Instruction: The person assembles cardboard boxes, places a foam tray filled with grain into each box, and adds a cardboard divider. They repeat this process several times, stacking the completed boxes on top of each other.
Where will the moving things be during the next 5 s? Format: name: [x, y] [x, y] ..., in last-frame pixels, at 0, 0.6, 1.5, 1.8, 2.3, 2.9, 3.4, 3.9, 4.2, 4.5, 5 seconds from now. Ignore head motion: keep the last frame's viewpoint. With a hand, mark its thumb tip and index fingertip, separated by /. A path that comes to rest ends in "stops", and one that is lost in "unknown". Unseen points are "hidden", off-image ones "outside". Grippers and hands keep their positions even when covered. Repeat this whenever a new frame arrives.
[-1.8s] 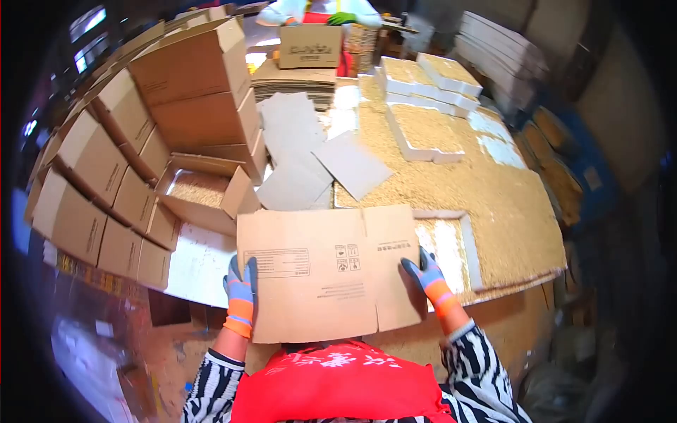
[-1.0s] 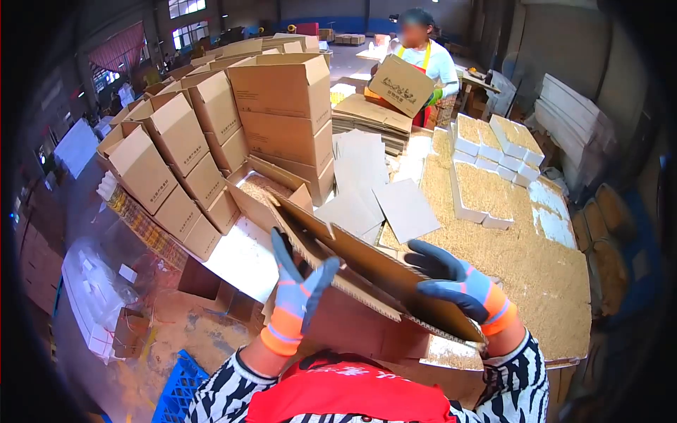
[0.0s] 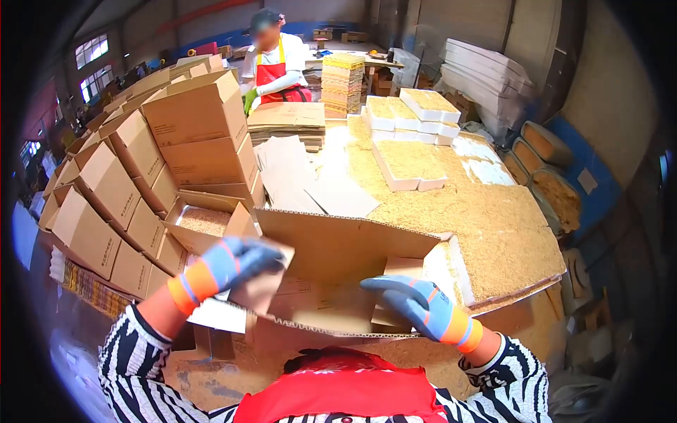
brown cardboard box: [344, 280] [334, 270] [334, 262] [332, 258] [337, 263] [344, 262] [346, 289] [361, 244] [347, 252] [345, 259] [355, 256]
foam tray of grain: [481, 266] [481, 266] [481, 266] [481, 266] [479, 248] [455, 201] [351, 248] [370, 244] [342, 258] [337, 263] [354, 263]
foam tray of grain: [512, 260] [512, 260] [512, 260] [512, 260] [512, 260] [512, 260] [512, 260] [512, 260] [512, 260] [498, 245] [478, 197]
left hand: [266, 248]/[269, 259] [292, 262]/[244, 210] [253, 257]/[254, 241] [257, 231]/[260, 209] [275, 227]/[274, 208] [274, 231]/[270, 211] [269, 223]/[281, 213] [275, 224]/[280, 203] [278, 210]/[284, 201] [283, 199]/[290, 201] [275, 235]/[280, 218]
right hand: [388, 299]/[373, 285] [395, 269]/[407, 219] [410, 305]/[417, 288] [417, 296]/[420, 265] [491, 273]/[499, 279] [522, 242]/[507, 232] [435, 250]/[437, 229] [415, 249]/[429, 244] [504, 261]/[518, 266] [510, 264]/[516, 274] [535, 232]/[526, 220]

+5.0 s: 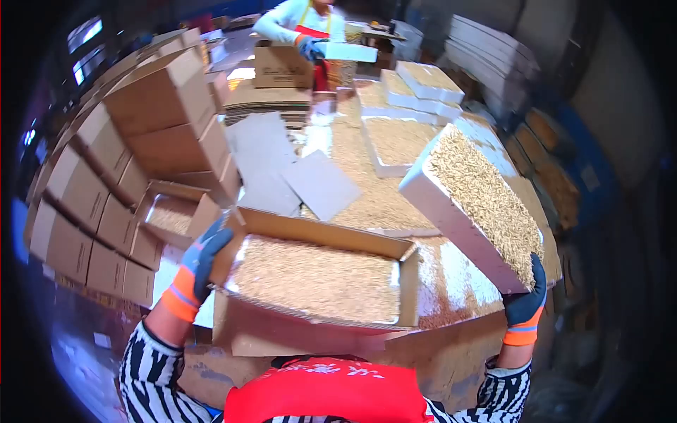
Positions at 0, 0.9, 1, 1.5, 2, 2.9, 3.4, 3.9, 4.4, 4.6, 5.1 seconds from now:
brown cardboard box: [315, 277] [278, 299] [281, 298] [322, 287] [321, 293] [239, 328] [256, 312] [296, 297] [312, 293] [334, 300] [109, 181]
foam tray of grain: [474, 208] [292, 282] [291, 282] [322, 278] [319, 285] [273, 317] [275, 309] [303, 337] [316, 334] [360, 352] hidden
cardboard divider sheet: [320, 185] [320, 185] [320, 185] [320, 185] [334, 183] [275, 270] [278, 270] [313, 297] [324, 296] [370, 307] [288, 260]
left hand: [223, 253]/[228, 233] [219, 254]/[211, 216] [220, 265]/[211, 226] [296, 320]/[290, 306] [374, 335]/[372, 322] [218, 283]/[216, 250] [220, 275]/[221, 246] [254, 279]/[247, 247] [253, 271]/[253, 246] [253, 289]/[263, 279] [95, 155]/[115, 147]
right hand: [536, 264]/[528, 247] [372, 311]/[409, 307] [374, 311]/[410, 304] [375, 185]/[379, 178] [344, 184]/[355, 158] [316, 296]/[297, 280] [321, 295]/[293, 279] [365, 334]/[315, 312] [379, 309]/[405, 276] [412, 317]/[420, 286] [218, 217]/[223, 204]

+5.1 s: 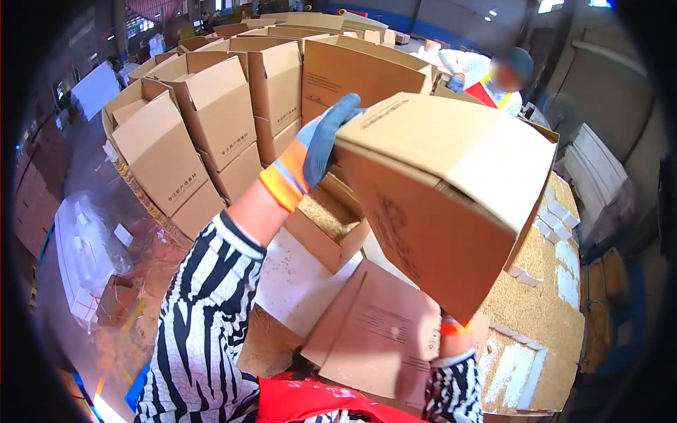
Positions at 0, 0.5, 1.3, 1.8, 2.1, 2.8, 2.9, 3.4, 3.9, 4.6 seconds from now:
brown cardboard box: [444, 196] [372, 205] [373, 197] [335, 187] [326, 176] [339, 188] stops
cardboard divider sheet: [451, 313] [394, 239] [351, 188] [329, 163] [326, 158] hidden hidden hidden hidden hidden
brown cardboard box: [391, 333] [391, 333] [391, 333] [391, 333] [391, 333] [449, 346] [478, 343] [460, 414] outside outside
left hand: [352, 102]/[378, 116] [324, 199]/[332, 184] [265, 178]/[277, 177] [270, 194]/[272, 189] [266, 192]/[264, 186] [391, 309]/[362, 285] [403, 315]/[363, 283] [446, 350]/[416, 331] [448, 421]/[455, 401] outside
right hand: [472, 278]/[458, 258] [419, 241]/[425, 226] [413, 232]/[418, 222] [385, 184]/[394, 183] [398, 196]/[399, 193] [490, 363]/[490, 352] [504, 372]/[506, 358] outside/[495, 381] [531, 418]/[535, 403] [515, 412]/[497, 403]

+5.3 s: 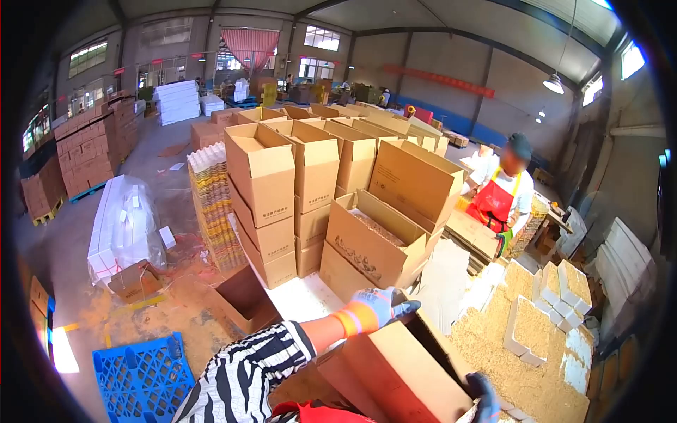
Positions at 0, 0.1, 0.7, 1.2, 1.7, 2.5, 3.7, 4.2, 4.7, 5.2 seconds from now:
brown cardboard box: [402, 370] [406, 371] [468, 338] [467, 349] [412, 336] [438, 349] [454, 343] stops
foam tray of grain: outside outside outside outside outside [535, 371] [496, 324] [487, 343] [479, 346] [469, 345]
foam tray of grain: [520, 326] [520, 326] [520, 326] [520, 326] [520, 326] [520, 326] [520, 326] [519, 312] [508, 363] [516, 358]
left hand: [415, 308]/[392, 288] [412, 309]/[394, 288] [414, 281]/[427, 261] [429, 291]/[433, 274] [415, 286]/[421, 266] [409, 294]/[413, 275] [431, 284]/[433, 279] [448, 288]/[445, 281] [448, 284]/[444, 280] [430, 286]/[430, 280]
right hand: [482, 394]/[483, 375] [508, 383]/[501, 368] [513, 360]/[503, 349] [476, 404]/[484, 390] outside [546, 418]/[544, 407] [497, 355]/[519, 338] [504, 332]/[515, 323] [492, 398]/[504, 389] [528, 389]/[531, 386]

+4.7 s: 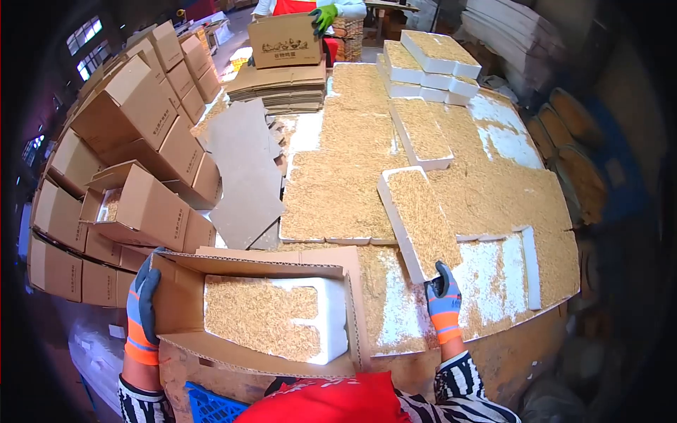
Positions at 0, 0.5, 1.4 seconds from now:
brown cardboard box: [259, 312] [253, 308] [204, 373]
foam tray of grain: [273, 317] [231, 345] hidden
foam tray of grain: [420, 222] [421, 218] [231, 325]
left hand: [153, 273]/[163, 254] [158, 277]/[163, 258] [142, 294]/[140, 268]
right hand: [429, 284]/[440, 264] [471, 271]/[477, 254] [278, 373]/[310, 356]

